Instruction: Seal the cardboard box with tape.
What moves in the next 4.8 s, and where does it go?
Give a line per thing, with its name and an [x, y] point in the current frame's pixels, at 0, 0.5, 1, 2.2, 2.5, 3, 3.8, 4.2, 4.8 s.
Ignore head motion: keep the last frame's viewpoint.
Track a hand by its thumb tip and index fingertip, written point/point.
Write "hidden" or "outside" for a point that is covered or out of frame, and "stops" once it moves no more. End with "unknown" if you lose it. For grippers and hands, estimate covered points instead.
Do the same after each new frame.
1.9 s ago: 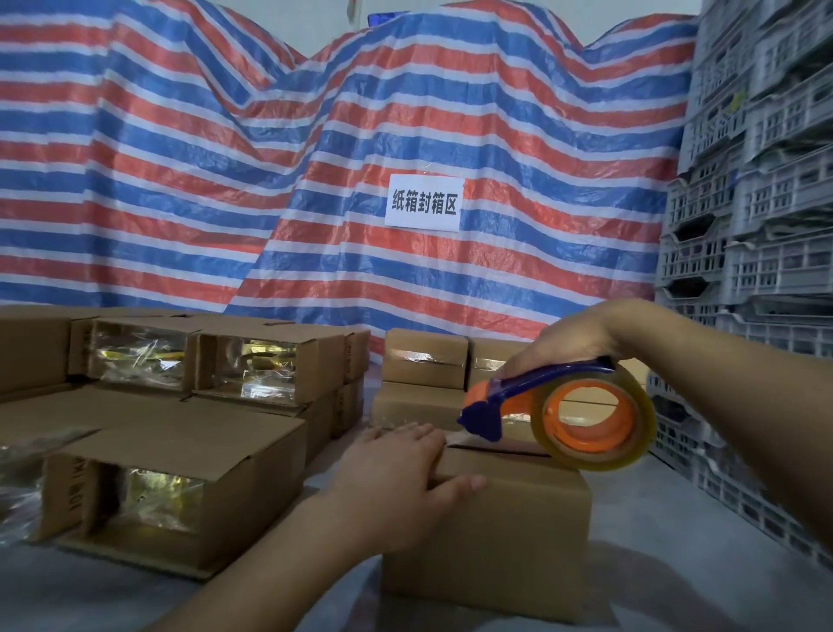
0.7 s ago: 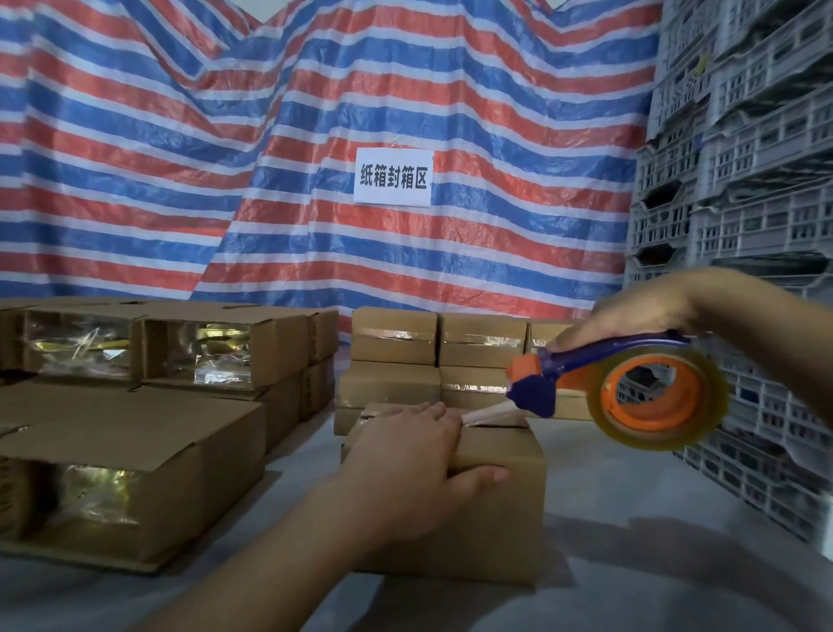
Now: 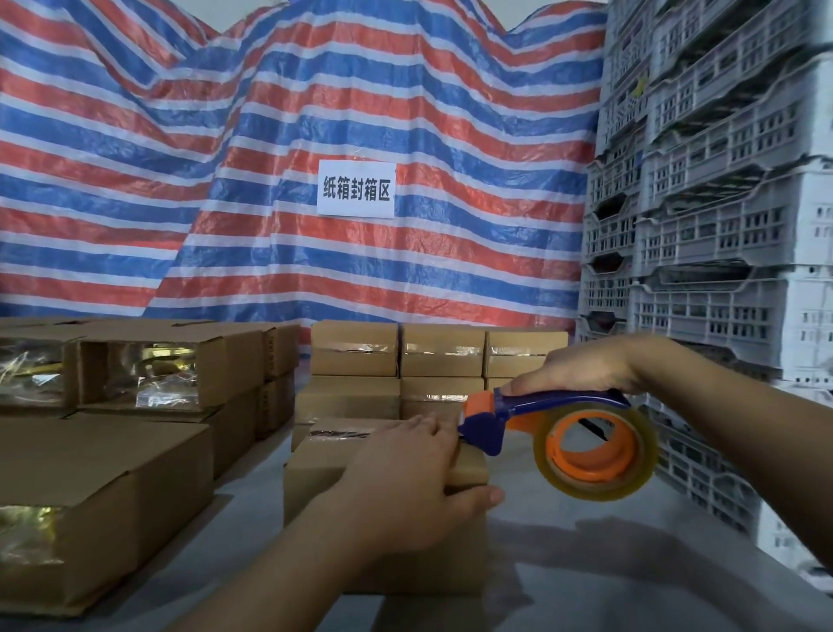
blue and orange tape dispenser: [565, 438] [630, 407] [602, 438] [619, 452] [599, 505] [602, 517] [631, 508] stops
left hand: [500, 493]/[465, 420] [500, 492]/[463, 418] [497, 491]/[487, 425] [498, 489]/[487, 421] [499, 490]/[487, 421] [500, 490]/[485, 422] [498, 489]/[484, 422] [501, 490]/[477, 408] [444, 419]/[426, 341]
right hand: [494, 383]/[535, 426] [553, 363]/[570, 395] [515, 420]/[568, 424] [572, 421]/[629, 432] [564, 474]/[616, 494] [557, 432]/[598, 461] [480, 447]/[475, 477] [521, 407]/[500, 424] [452, 430]/[467, 397]

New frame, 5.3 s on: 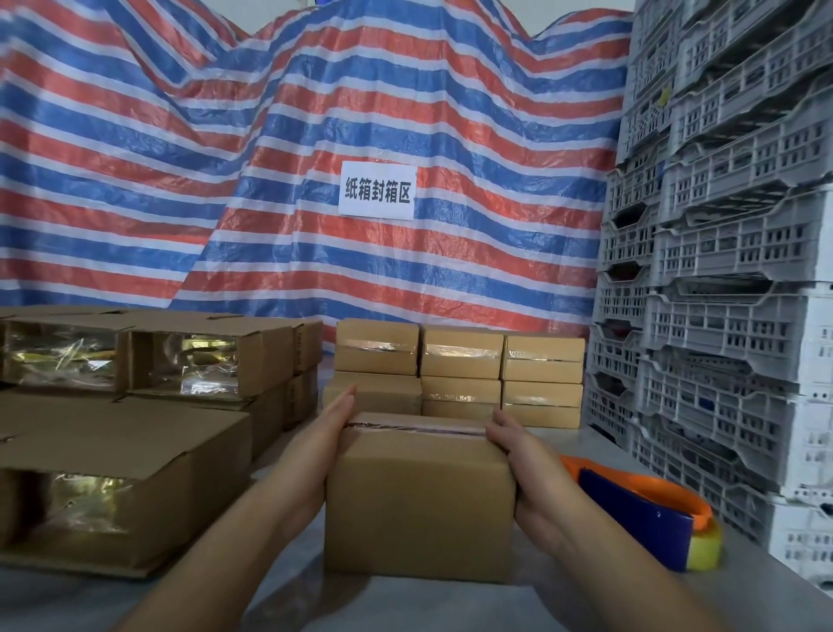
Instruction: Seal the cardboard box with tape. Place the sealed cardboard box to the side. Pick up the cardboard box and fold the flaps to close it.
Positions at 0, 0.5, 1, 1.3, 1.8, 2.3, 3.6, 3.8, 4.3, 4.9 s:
cardboard box with taped seam: [420, 498] [419, 490] [450, 467] [453, 464] [485, 434] [469, 411] [463, 389] stops
left hand: [359, 394]/[376, 392] [376, 455]/[363, 414] [399, 411]/[395, 438] [423, 422]/[398, 388] [472, 437]/[471, 397] [460, 415]/[454, 388] [317, 480]/[303, 505] [322, 454]/[307, 495] [166, 324]/[160, 269] [143, 336]/[162, 313]
right hand: [478, 429]/[490, 410] [465, 466]/[477, 425] [491, 417]/[484, 445] [492, 413]/[516, 390] [505, 446]/[505, 414] [493, 418]/[488, 397] [401, 500]/[413, 538] [388, 462]/[406, 509] [230, 314]/[266, 267] [238, 342]/[228, 333]

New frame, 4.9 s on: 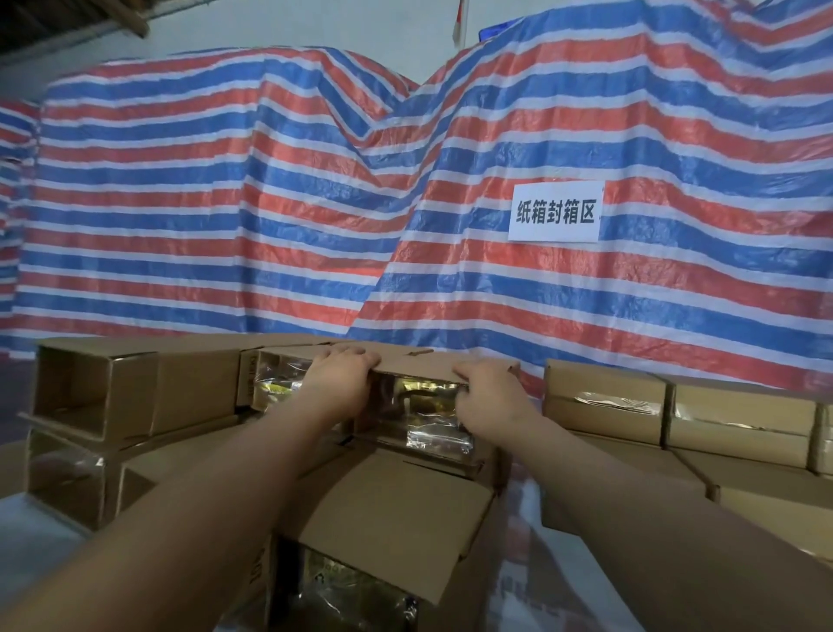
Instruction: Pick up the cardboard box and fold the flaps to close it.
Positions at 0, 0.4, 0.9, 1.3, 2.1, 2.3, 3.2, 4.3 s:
cardboard box with gold packets: [427, 410] [452, 386] [716, 504] outside outside outside outside outside
left hand: [366, 374]/[380, 349] [401, 310]/[411, 310] [597, 332]/[579, 348] [723, 511]/[698, 532] [677, 515]/[820, 623] [673, 514]/[789, 592] [741, 547]/outside [749, 592]/[785, 575]
right hand: [464, 389]/[450, 376] [518, 362]/[500, 371] outside/[820, 401] outside outside outside outside outside

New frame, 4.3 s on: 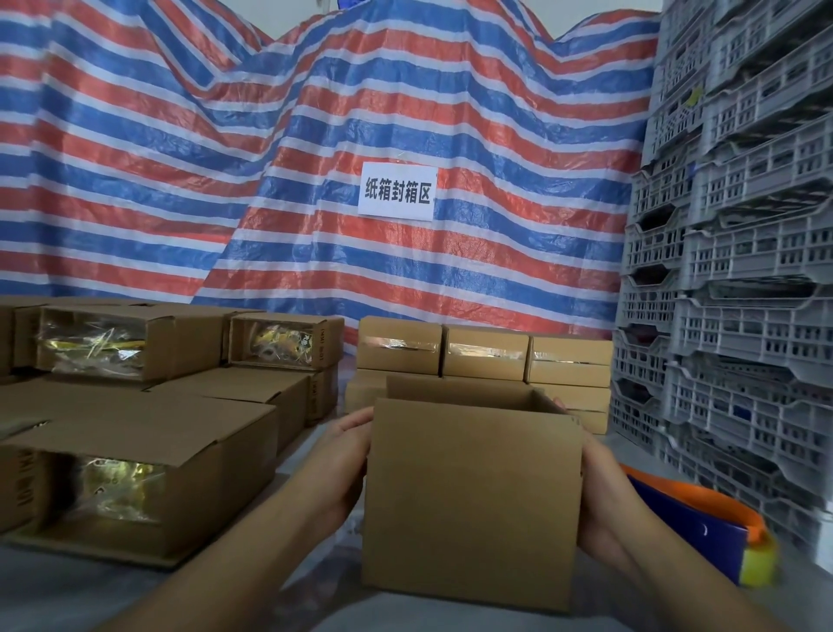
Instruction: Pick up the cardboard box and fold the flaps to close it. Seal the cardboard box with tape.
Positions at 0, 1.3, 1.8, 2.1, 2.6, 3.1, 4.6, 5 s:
blue and orange tape dispenser: [696, 524] [696, 524] [696, 524] [696, 524] [696, 524] [696, 524] [664, 479] [570, 349]
cardboard box with gold packets: [472, 495] [469, 507] stops
left hand: [396, 427]/[415, 414] [407, 416]/[415, 428] [411, 427]/[397, 391] [427, 429]/[418, 355] [409, 419]/[423, 425] [411, 418]/[423, 425] [516, 451]/[512, 414] [518, 447]/[514, 422]
right hand: [549, 407]/[520, 442] [555, 400]/[512, 420] [522, 442]/[503, 414] [522, 445]/[504, 416] [523, 443]/[508, 416] [498, 452]/[485, 427] [629, 439]/[674, 491] [578, 280]/[558, 331]

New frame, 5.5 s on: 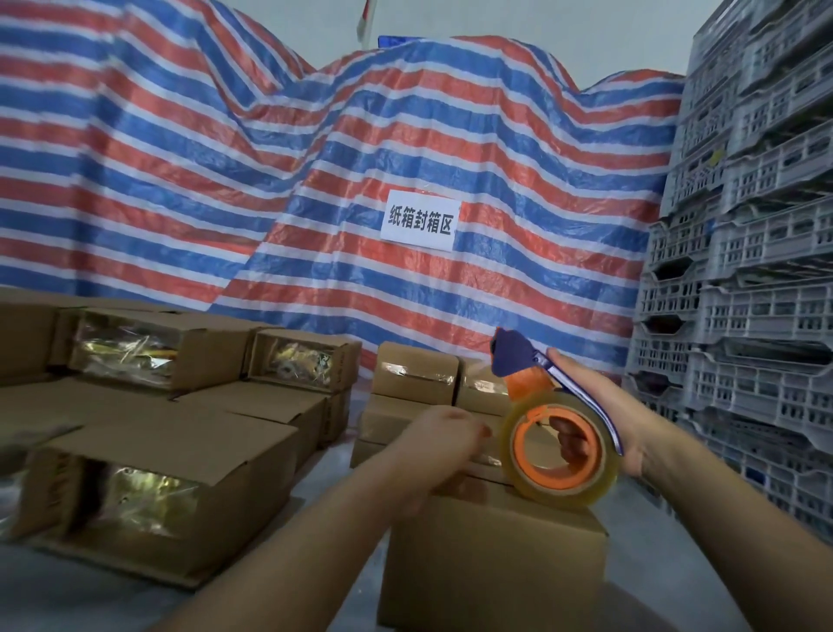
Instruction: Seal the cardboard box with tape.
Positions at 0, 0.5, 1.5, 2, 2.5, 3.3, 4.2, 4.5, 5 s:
blue and orange tape dispenser: [554, 424] [542, 424] [561, 436] [550, 433] [537, 437] [516, 444] [514, 442] [545, 443] [609, 467]
left hand: [484, 426]/[500, 435] [459, 370]/[470, 403] [449, 420]/[459, 418] [424, 421]/[429, 406] [394, 432]/[396, 436] [400, 466]/[397, 472] [422, 455]/[411, 465] [426, 445]/[408, 469] [424, 402]/[413, 441]
right hand: [544, 352]/[530, 393] [525, 354]/[513, 393] [519, 375]/[525, 418] [507, 371]/[508, 400] [491, 373]/[483, 387] [456, 393]/[470, 416] [451, 397]/[469, 424] [482, 397]/[488, 411] [534, 424]/[531, 432]

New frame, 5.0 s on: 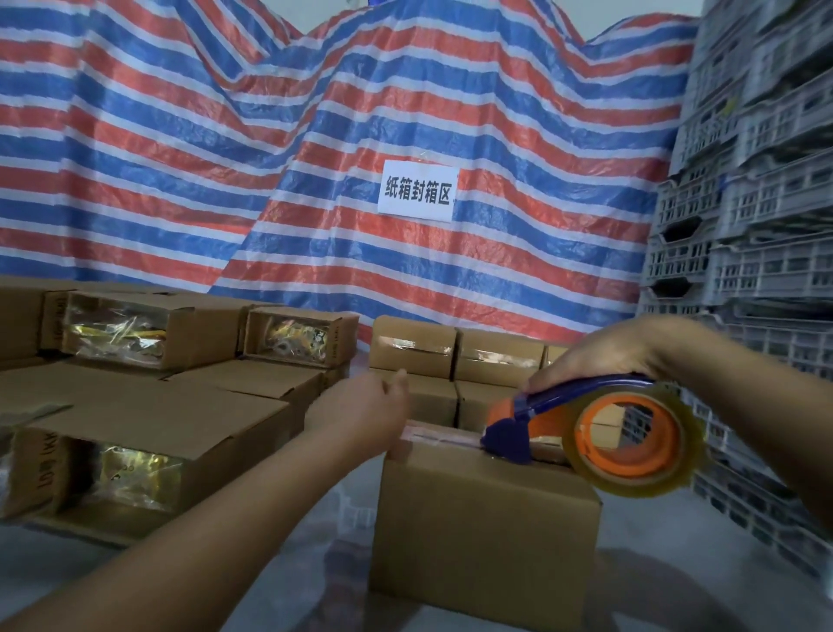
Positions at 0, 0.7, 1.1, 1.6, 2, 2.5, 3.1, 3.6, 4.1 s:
blue and orange tape dispenser: [599, 430] [699, 443] [705, 503] [776, 479] [776, 506] [691, 472] [740, 488] [658, 504] [660, 546]
left hand: [410, 371]/[401, 411] [537, 492]/[493, 422] [578, 491]/[537, 403] [626, 522]/[581, 445] [625, 518]/[594, 438] [628, 512]/[593, 454] [624, 513]/[586, 440] [616, 511]/[587, 441] [616, 512]/[588, 442]
right hand: [523, 390]/[523, 398] [612, 382]/[614, 413] [638, 435]/[629, 464] [691, 412]/[705, 455] [657, 449]/[730, 486] [603, 441]/[663, 425] [678, 494]/[681, 460] [622, 471]/[677, 504] [630, 493]/[680, 537]

